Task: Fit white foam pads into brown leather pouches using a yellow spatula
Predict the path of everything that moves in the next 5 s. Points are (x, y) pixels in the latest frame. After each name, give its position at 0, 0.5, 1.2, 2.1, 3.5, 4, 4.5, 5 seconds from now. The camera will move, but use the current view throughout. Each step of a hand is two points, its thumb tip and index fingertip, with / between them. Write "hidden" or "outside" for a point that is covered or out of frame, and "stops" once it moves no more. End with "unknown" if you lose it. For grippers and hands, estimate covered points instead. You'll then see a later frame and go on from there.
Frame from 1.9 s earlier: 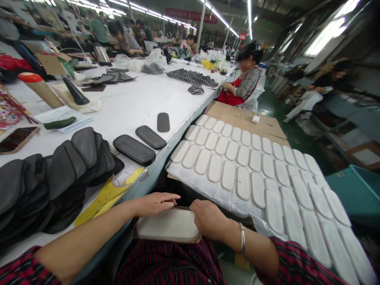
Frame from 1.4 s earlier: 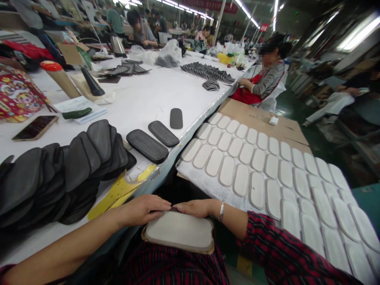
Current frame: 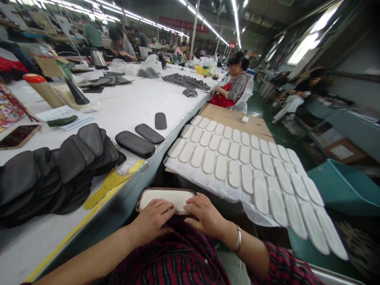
yellow forked spatula: (106, 188) (106, 188) (106, 188) (106, 188) (143, 211) (189, 217) (209, 202) (202, 197)
left hand: (171, 230)/(177, 212) (177, 220)/(179, 216) (155, 214)/(154, 203) (145, 214)/(141, 190) (129, 241)/(137, 226) (194, 226)/(198, 233) (186, 218)/(185, 186) (185, 218)/(190, 184)
right hand: (186, 218)/(183, 208) (190, 217)/(187, 219) (186, 213)/(180, 206) (160, 211)/(160, 198) (143, 274)/(147, 231) (214, 207)/(186, 211) (210, 191)/(211, 201) (198, 184)/(201, 191)

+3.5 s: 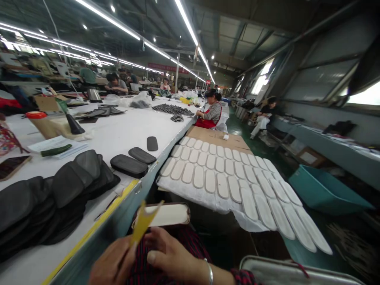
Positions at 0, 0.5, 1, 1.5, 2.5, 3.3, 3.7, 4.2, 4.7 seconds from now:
yellow forked spatula: (140, 227) (185, 222) (202, 210) (195, 207) (198, 218) (194, 216) (194, 213) (192, 208) (167, 203)
left hand: (130, 254)/(137, 238) (188, 227)/(192, 234) (182, 230)/(179, 199) (181, 231)/(183, 198) (184, 237)/(185, 198) (184, 231)/(184, 193) (183, 229)/(183, 192) (178, 218)/(179, 189) (128, 208)/(144, 205)
right hand: (147, 268)/(148, 237) (202, 205)/(180, 214) (201, 201)/(203, 210) (190, 196)/(193, 203) (194, 205)/(197, 212) (193, 202)/(196, 211) (192, 202)/(194, 210) (194, 198)/(196, 204) (155, 193)/(164, 197)

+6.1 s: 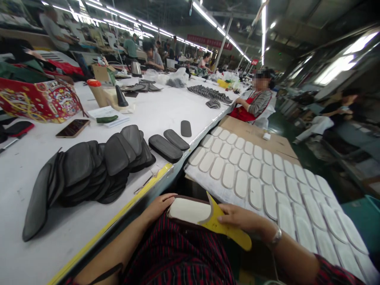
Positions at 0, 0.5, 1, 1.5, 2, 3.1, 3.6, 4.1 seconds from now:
yellow forked spatula: (222, 222) (162, 244) (162, 241) (173, 239) (225, 260) (176, 248) (125, 256) (66, 266)
white foam pad with brown leather edging: (192, 211) (192, 214) (197, 211) (204, 217) (196, 215) (198, 214) (194, 211) (192, 209)
left hand: (175, 197)/(178, 195) (155, 194)/(174, 194) (175, 187)/(185, 193) (194, 198)/(185, 203) (178, 210)/(175, 193) (165, 233)/(166, 213) unknown
right hand: (217, 220)/(212, 219) (164, 228)/(163, 235) (170, 225)/(164, 231) (177, 223)/(172, 227) (223, 255)/(218, 258) (174, 242)/(174, 265) (233, 216)/(225, 213) (220, 211)/(213, 211)

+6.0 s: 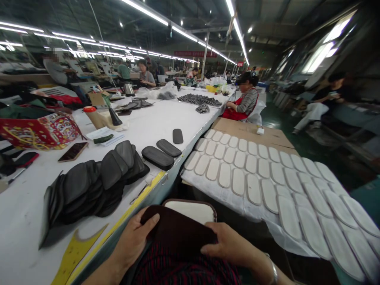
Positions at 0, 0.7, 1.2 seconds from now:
brown oval leather piece: (179, 232) (223, 215) (201, 223)
left hand: (158, 214)/(161, 206) (162, 208)/(166, 203) (168, 212)/(174, 213)
right hand: (203, 255)/(197, 235) (239, 216)/(234, 221) (228, 222)/(230, 231)

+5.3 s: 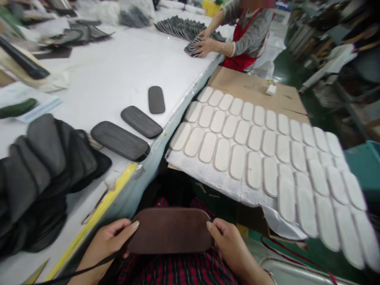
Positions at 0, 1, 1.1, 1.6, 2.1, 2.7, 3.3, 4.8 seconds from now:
brown oval leather piece: (171, 230) (173, 234) (172, 234) (173, 234) (177, 231) (179, 230) (169, 232) (173, 233)
left hand: (139, 223)/(133, 237) (138, 223)/(129, 238) (138, 223)/(130, 238) (137, 226)/(125, 240) (117, 225)/(118, 234) (164, 255)/(169, 227) (188, 251)/(190, 233) (129, 246)/(122, 230)
right hand: (208, 222)/(216, 239) (205, 225)/(215, 241) (205, 225)/(215, 241) (205, 226)/(215, 242) (205, 228)/(214, 245) (210, 226)/(215, 242) (210, 238)/(215, 253) (214, 248)/(207, 231)

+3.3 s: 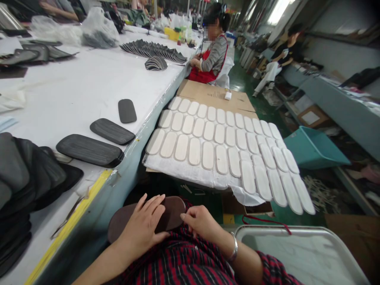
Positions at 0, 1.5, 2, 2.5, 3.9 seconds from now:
left hand: (165, 230)/(165, 215) (108, 241)/(100, 231) (114, 243)/(109, 230) (112, 243)/(109, 228) (107, 239)/(99, 215)
right hand: (182, 215)/(187, 225) (185, 219)/(178, 208) (168, 235)/(153, 234) (121, 266)/(108, 231) (185, 231)/(186, 194)

